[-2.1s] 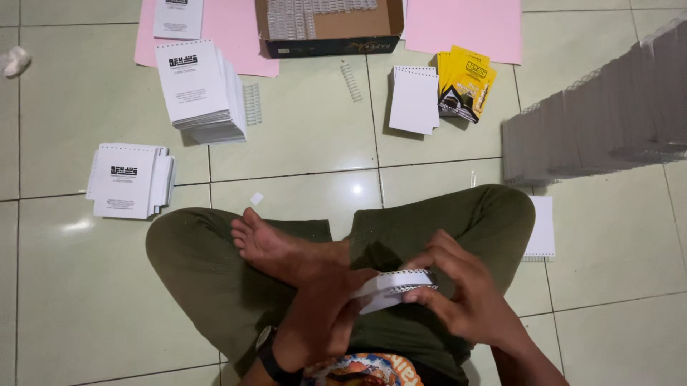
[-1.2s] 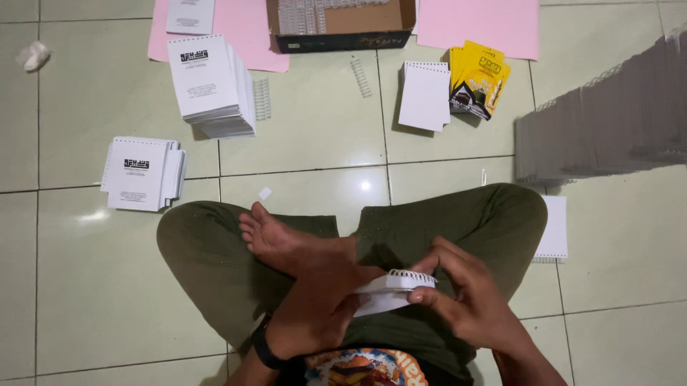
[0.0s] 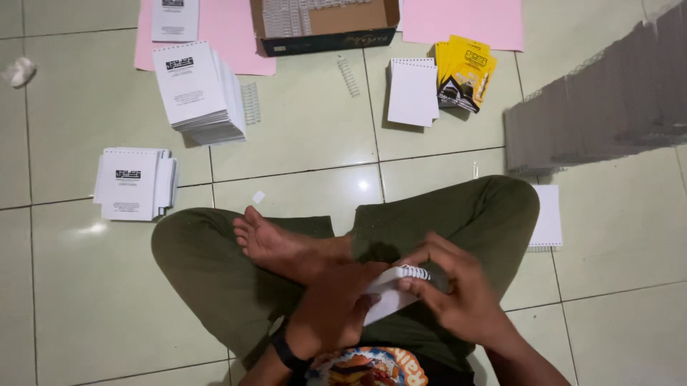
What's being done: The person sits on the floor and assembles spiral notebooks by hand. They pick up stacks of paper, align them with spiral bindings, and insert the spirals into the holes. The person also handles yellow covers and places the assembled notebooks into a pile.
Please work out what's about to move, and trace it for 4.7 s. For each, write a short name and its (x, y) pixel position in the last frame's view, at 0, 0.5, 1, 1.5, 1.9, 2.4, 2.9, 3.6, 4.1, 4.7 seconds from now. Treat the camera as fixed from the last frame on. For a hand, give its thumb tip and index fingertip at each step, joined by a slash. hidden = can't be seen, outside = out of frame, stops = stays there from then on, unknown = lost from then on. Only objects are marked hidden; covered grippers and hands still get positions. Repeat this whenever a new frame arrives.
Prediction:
white spiral-bound notebook: (394, 289) (388, 291) (388, 277) (353, 132) (345, 132) (461, 170) (607, 234) (600, 239) (548, 213) (545, 216)
left hand: (376, 296)/(395, 269) (371, 295)/(381, 273) (366, 282)/(370, 253) (337, 139)/(325, 121) (330, 144)/(320, 129) (456, 185)/(439, 177) (582, 261)/(567, 238) (591, 188)/(594, 168) (532, 188)/(532, 175) (532, 189)/(533, 177)
right hand: (397, 283)/(402, 271) (410, 290)/(412, 266) (418, 277)/(418, 253) (367, 145)/(369, 136) (356, 142)/(357, 138) (472, 197)/(491, 165) (613, 264)/(626, 242) (632, 261)/(630, 244) (553, 234)/(557, 242) (544, 235)/(551, 245)

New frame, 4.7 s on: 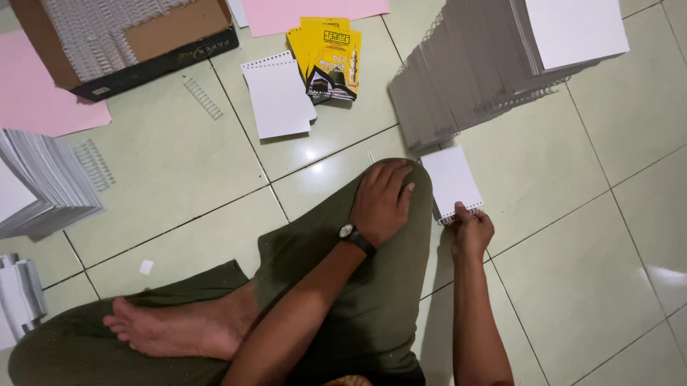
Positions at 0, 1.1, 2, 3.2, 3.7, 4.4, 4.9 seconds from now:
left hand: (413, 182)/(411, 167) (412, 183)/(410, 168) (188, 270)/(196, 252) outside outside (7, 305)/outside (8, 307)/outside
right hand: (456, 203)/(465, 210) (454, 204)/(476, 213) (417, 208)/(431, 196) (179, 260)/(188, 247) outside outside outside

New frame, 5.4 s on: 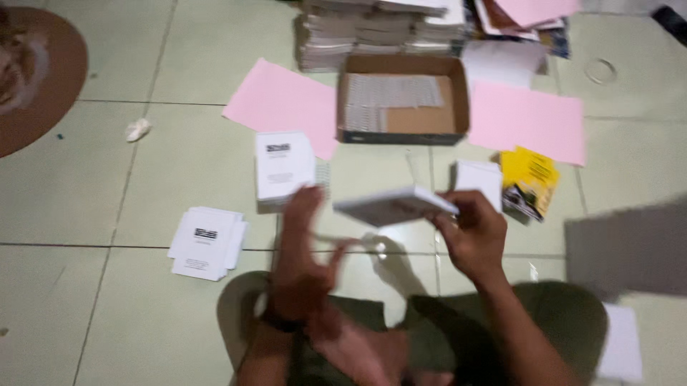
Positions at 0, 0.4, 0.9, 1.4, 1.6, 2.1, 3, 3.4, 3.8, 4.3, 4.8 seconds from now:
bundle of printed white pages: (395, 206) (516, 313) (552, 350) (576, 369) (561, 370) (532, 357) (555, 375) (554, 373) (555, 373) (549, 368) (542, 358)
left hand: (354, 236)/(323, 193) (514, 315)/(510, 297) (538, 314)/(527, 300) (569, 346)/(566, 301) (542, 310)/(570, 292) (533, 318)/(533, 301) (556, 330)/(582, 316) (558, 331)/(583, 316) (561, 330)/(587, 316) (552, 325)/(574, 312) (544, 330)/(567, 302)
right hand: (431, 218)/(446, 202) (520, 319)/(526, 308) (570, 353)/(559, 330) (589, 371)/(569, 348) (575, 372)/(554, 349) outside/(562, 381) outside outside outside outside outside/(609, 347)

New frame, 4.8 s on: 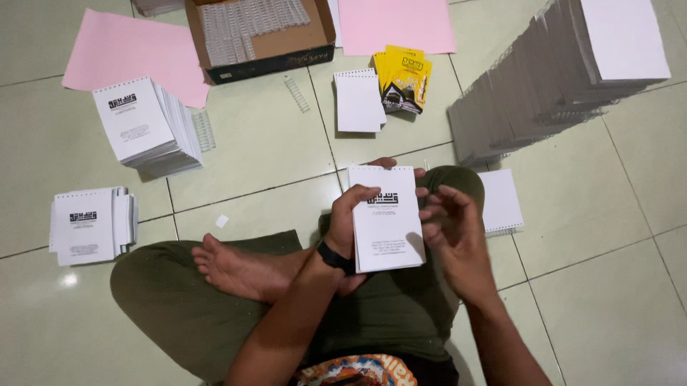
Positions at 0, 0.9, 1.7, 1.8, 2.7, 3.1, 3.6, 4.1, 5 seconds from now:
bundle of printed white pages: (386, 218) (326, 153) (192, 52) (171, 49) (158, 57) stops
bundle of printed white pages: (85, 227) (85, 227) (85, 227) (85, 227) (85, 227) (87, 222) (76, 225) (12, 240) (306, 152)
left hand: (379, 192)/(399, 163) (313, 159)/(308, 147) (256, 162)/(250, 159) (260, 163)/(260, 163) (107, 215)/(93, 210) (102, 234)/(80, 223) (77, 232)/(70, 223) outside (295, 156)/(289, 148)
right hand: (425, 223)/(439, 190) (342, 161)/(340, 159) (212, 64)/(214, 51) (191, 55)/(192, 43) (81, 160)/(75, 155) (114, 188)/(119, 179) (83, 200)/(90, 191) (26, 217)/(19, 184) (314, 162)/(319, 146)

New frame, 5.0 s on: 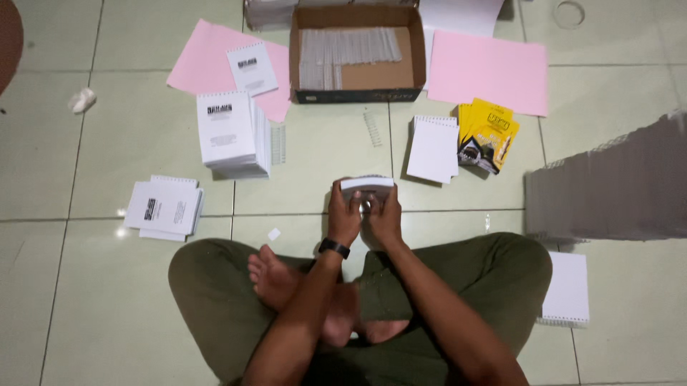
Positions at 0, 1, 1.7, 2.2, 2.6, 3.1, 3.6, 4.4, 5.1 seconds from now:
bundle of printed white pages: (367, 191) (364, 205) (369, 198) (372, 192) (375, 194) (372, 196) (370, 196) (367, 211) (369, 208)
left hand: (356, 194)/(352, 184) (358, 200)/(349, 191) (363, 201)/(359, 192) (365, 202)/(356, 190) (363, 198)/(356, 186) (362, 199)/(356, 190) (359, 199)/(351, 191) (363, 207)/(357, 198) (367, 204)/(360, 196)
right hand: (372, 201)/(381, 187) (370, 211)/(376, 202) (381, 204)/(385, 194) (381, 204)/(386, 179) (389, 204)/(392, 193) (386, 202)/(391, 195) (383, 203)/(384, 197) (380, 216)/(384, 206) (473, 168)/(484, 146)

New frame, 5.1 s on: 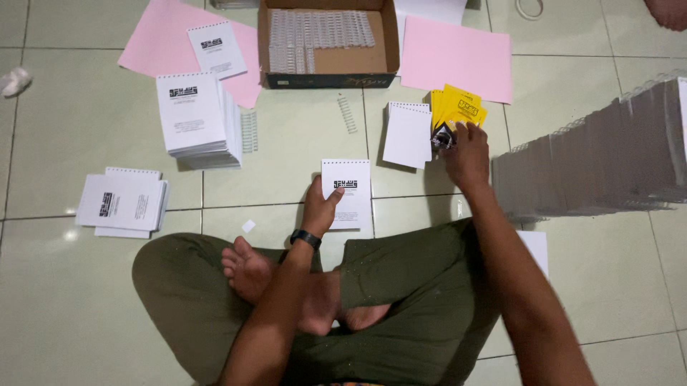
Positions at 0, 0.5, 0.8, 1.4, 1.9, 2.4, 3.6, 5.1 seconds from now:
bundle of printed white pages: (346, 193) (348, 192) (349, 196) (351, 198) (344, 195) (340, 195) (339, 188) (334, 176)
yellow notebook cover: (459, 122) (461, 128) (459, 129) (351, 196) (342, 194) (341, 193) (362, 176) hidden
blank white punched cover sheet: (407, 136) (407, 136) (407, 136) (407, 136) (407, 136) (406, 129) (339, 185) (334, 178)
left hand: (344, 190)/(336, 182) (346, 188)/(340, 181) (347, 191)/(341, 184) (340, 188)/(340, 180) (336, 185)/(333, 174) (337, 187)/(329, 176) (338, 186)/(316, 169) (321, 181)/(311, 173)
right hand: (445, 152)/(455, 130) (462, 152)/(458, 145) (456, 153)/(452, 148) (364, 226)/(349, 212) (350, 229)/(343, 208) (409, 160)/(399, 147) (346, 202)/(363, 170) (341, 189)/(346, 183)

